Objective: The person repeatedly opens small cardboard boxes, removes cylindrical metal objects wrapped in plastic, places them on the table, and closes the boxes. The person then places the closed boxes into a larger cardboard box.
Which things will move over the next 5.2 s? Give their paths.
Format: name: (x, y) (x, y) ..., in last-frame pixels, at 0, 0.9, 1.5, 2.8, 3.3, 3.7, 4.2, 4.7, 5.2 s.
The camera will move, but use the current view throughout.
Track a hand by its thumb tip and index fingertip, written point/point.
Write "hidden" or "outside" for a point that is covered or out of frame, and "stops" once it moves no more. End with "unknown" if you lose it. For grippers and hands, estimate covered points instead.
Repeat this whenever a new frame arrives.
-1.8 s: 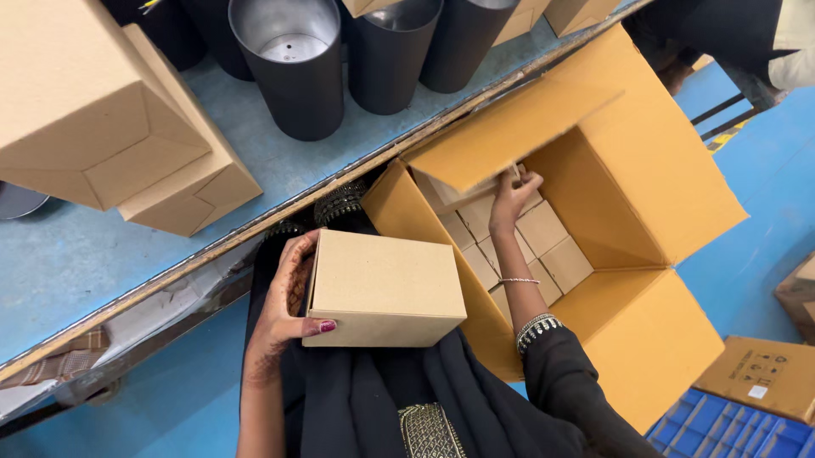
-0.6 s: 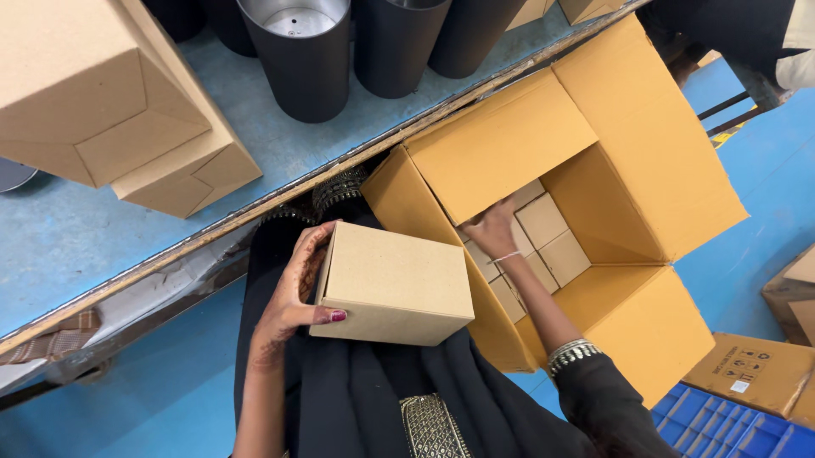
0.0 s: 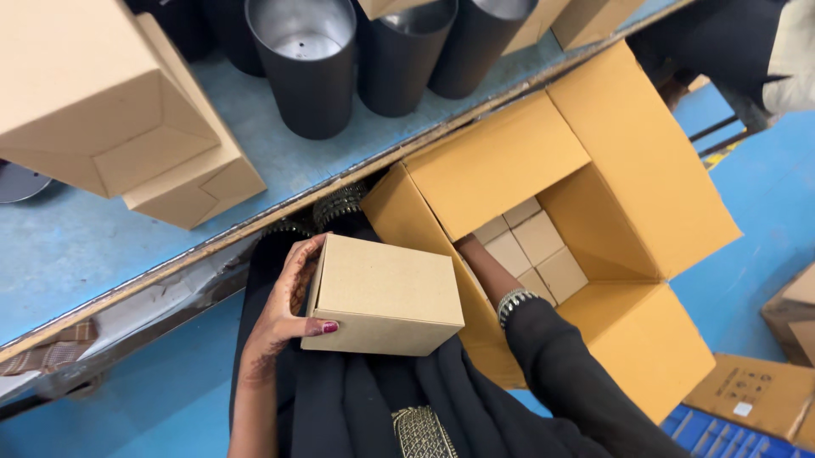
small brown cardboard box: (383, 296) (616, 185) (623, 287) hidden hidden hidden hidden hidden hidden
small brown cardboard box: hidden hidden hidden hidden hidden hidden outside (300, 291) (548, 232)
left hand: (328, 325)/(329, 238) (506, 252)/(496, 196) (499, 254)/(473, 214) (105, 393)/(81, 359) unknown
right hand: (416, 212)/(420, 196) (550, 275)/(549, 261) (645, 288)/(665, 238) (413, 206)/(421, 178) (388, 229)/(396, 204) (397, 235)/(405, 213) (424, 241)/(430, 223) (477, 265)/(480, 243) (588, 315)/(629, 236)

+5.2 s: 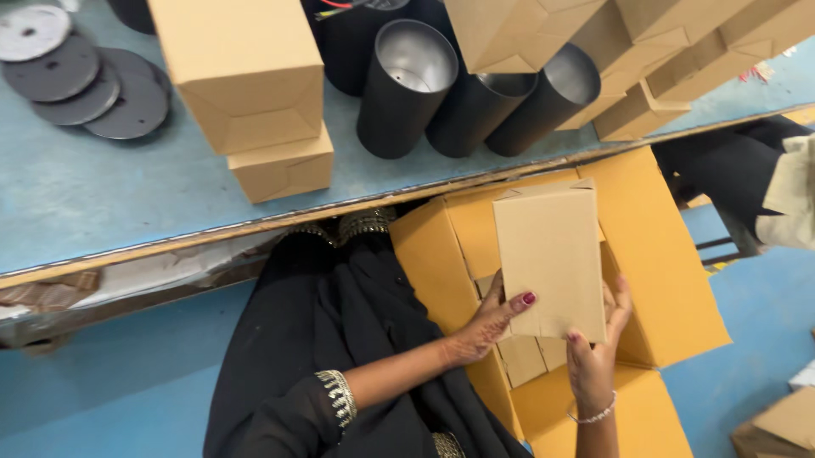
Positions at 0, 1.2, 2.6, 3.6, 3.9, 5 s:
small brown cardboard box: (550, 261) (555, 220) hidden hidden hidden hidden
small brown cardboard box: (244, 66) (244, 66) (244, 66) (244, 66) (244, 66) outside
large yellow-brown cardboard carton: (560, 318) (600, 284) (590, 263) (593, 250) (539, 258) (539, 258)
left hand: (527, 300)/(521, 265) (524, 237)/(500, 180) (508, 247)/(502, 211) (489, 243)/(494, 222) (416, 236)/(403, 199) outside
right hand: (577, 331)/(620, 276) (539, 245)/(573, 225) (482, 219)/(494, 200) (473, 229)/(479, 213) (472, 215)/(479, 198) (300, 280)/(298, 178)

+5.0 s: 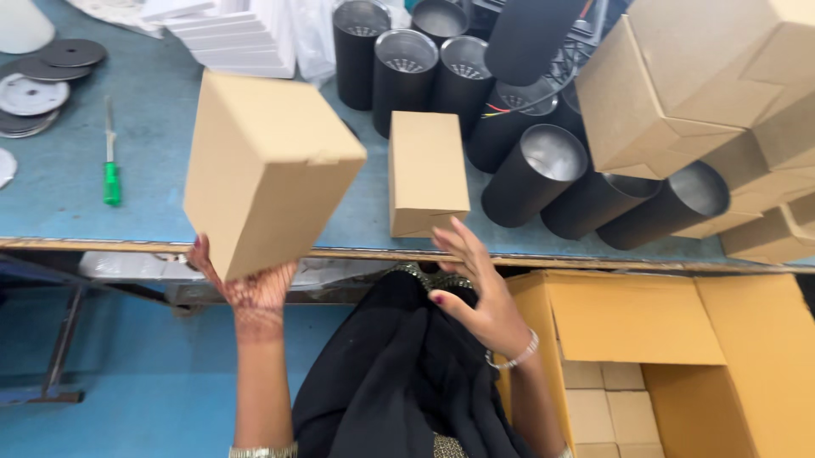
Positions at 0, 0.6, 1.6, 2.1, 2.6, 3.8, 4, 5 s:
small brown cardboard box: (265, 172) (320, 184) (313, 187) (309, 185) (313, 184) (320, 190) (329, 187) (372, 170)
black metal cylinder: hidden hidden hidden hidden hidden (319, 175) (319, 175) (396, 213)
clear plastic bag: hidden hidden hidden hidden hidden (319, 172) (319, 172) (406, 210)
left hand: (203, 238)/(242, 194) (264, 206)/(259, 183) (304, 204)/(260, 161) (288, 209)/(291, 206) (305, 211)/(275, 201) (273, 152)/(285, 142) (277, 170)/(292, 142) (327, 200)/(341, 185)
right hand: (433, 298)/(457, 222) (328, 221)/(371, 145) (319, 201)/(327, 149) (313, 199)/(326, 144) (309, 211)/(329, 133) (350, 161)/(359, 162) (414, 181)/(406, 200) (434, 179)/(424, 199)

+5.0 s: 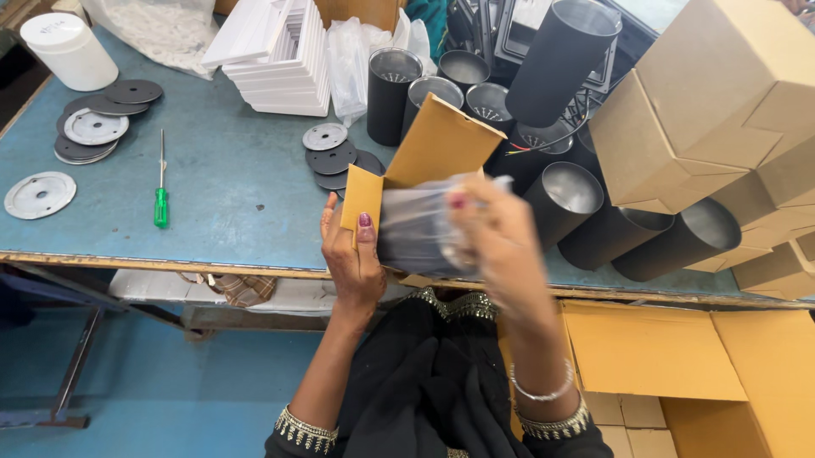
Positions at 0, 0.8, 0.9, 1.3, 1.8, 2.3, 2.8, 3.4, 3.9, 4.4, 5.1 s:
small brown cardboard box: (405, 191) (374, 177) (374, 177) (374, 177) (374, 177) (374, 177) (374, 177) (374, 177) (388, 186) stops
black metal cylinder: (430, 229) (420, 299) (385, 307) (318, 309) (284, 278) (263, 221) (250, 167) stops
clear plastic bag: (439, 226) (423, 291) (385, 299) (315, 300) (273, 275) (185, 268) (176, 296) (321, 156) (366, 170) (387, 193) (387, 193)
left hand: (360, 217)/(370, 204) (344, 305)/(386, 278) (314, 312)/(357, 267) (238, 315)/(257, 268) (226, 278)/(219, 255) (123, 285)/(139, 264) (83, 325)/(97, 310) (260, 206)/(237, 161) (370, 173)/(361, 132) (360, 184)/(375, 144) (376, 180)/(374, 180)
right hand: (463, 199)/(453, 217) (481, 322)/(475, 326) (410, 349)/(412, 353) (357, 327)/(359, 328) (325, 297)/(305, 287) (266, 194)/(270, 201) (227, 193)/(231, 168) (376, 168)/(354, 142) (378, 190)/(391, 196) (450, 159)/(449, 132) (399, 175)/(416, 136)

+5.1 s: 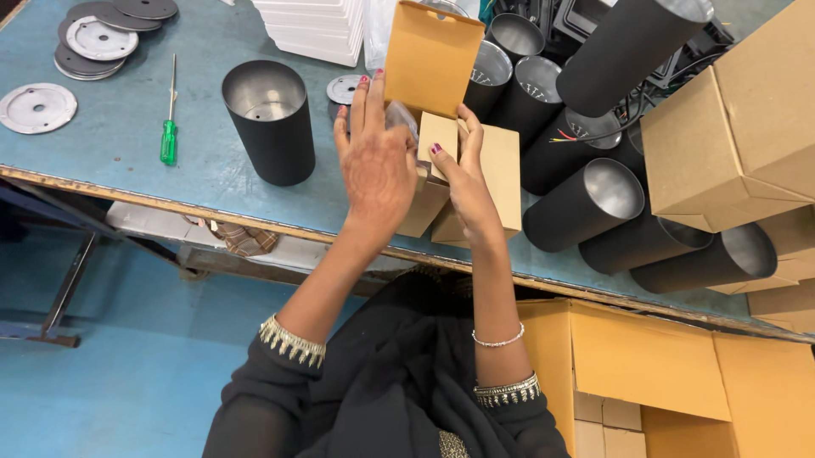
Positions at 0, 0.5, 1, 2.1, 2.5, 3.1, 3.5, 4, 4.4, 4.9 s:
small brown cardboard box: (424, 159) (421, 164) (417, 168) (422, 155) (425, 152) (423, 154) (429, 165) (612, 249) outside (710, 437)
clear plastic bag: (401, 121) (397, 143) hidden hidden hidden hidden hidden hidden hidden hidden
left hand: (411, 151)/(409, 151) (411, 171)/(406, 146) (427, 185)/(411, 161) (419, 177)/(405, 158) (422, 188)/(414, 170) (424, 177)/(404, 166) (416, 173)/(397, 165) (325, 216)/(336, 201) (482, 333)/(490, 327) (565, 409)/(568, 403)
right hand: (437, 148)/(461, 107) (431, 155)/(443, 110) (428, 137)/(441, 117) (443, 177)/(426, 171) (443, 175)/(421, 166) (440, 172)/(418, 164) (419, 179)/(418, 158) (504, 290)/(557, 237) outside (733, 456)/outside

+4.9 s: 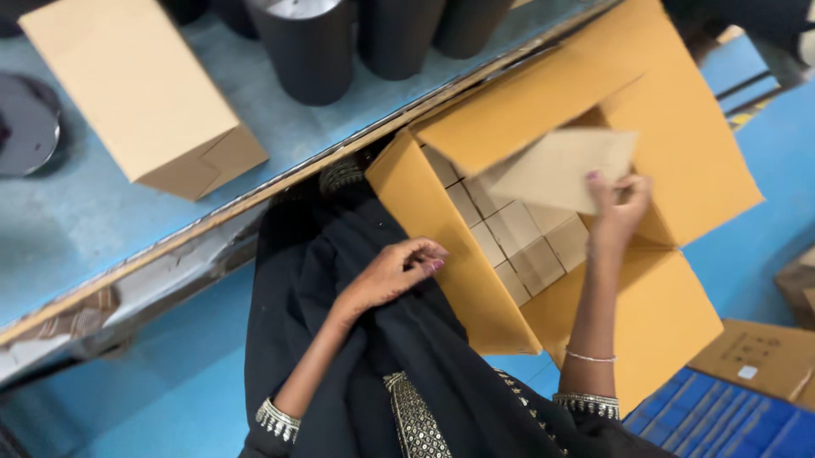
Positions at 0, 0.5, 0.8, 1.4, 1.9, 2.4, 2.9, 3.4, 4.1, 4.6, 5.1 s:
small brown cardboard box: (564, 172) (465, 202) (451, 189) hidden hidden hidden hidden hidden hidden hidden hidden
small brown cardboard box: (143, 95) (143, 95) (143, 95) (86, 119) (126, 124) (87, 139) (70, 145) (72, 146) (99, 135) (111, 131) (98, 146)
left hand: (437, 266)/(442, 252) (384, 254)/(386, 240) (303, 235)/(302, 223) (162, 147)/(11, 173) (18, 277)/outside outside (30, 194)/outside (12, 213)/(50, 201) (50, 183)/outside (13, 154)/outside outside
right hand: (584, 176)/(615, 185) (444, 172)/(461, 152) (443, 183)/(446, 173) (415, 246)/(410, 222) (154, 169)/(183, 55) (127, 205)/(98, 42) (41, 129)/(28, 62) (50, 155)/(31, 52) outside outside outside/(56, 104)

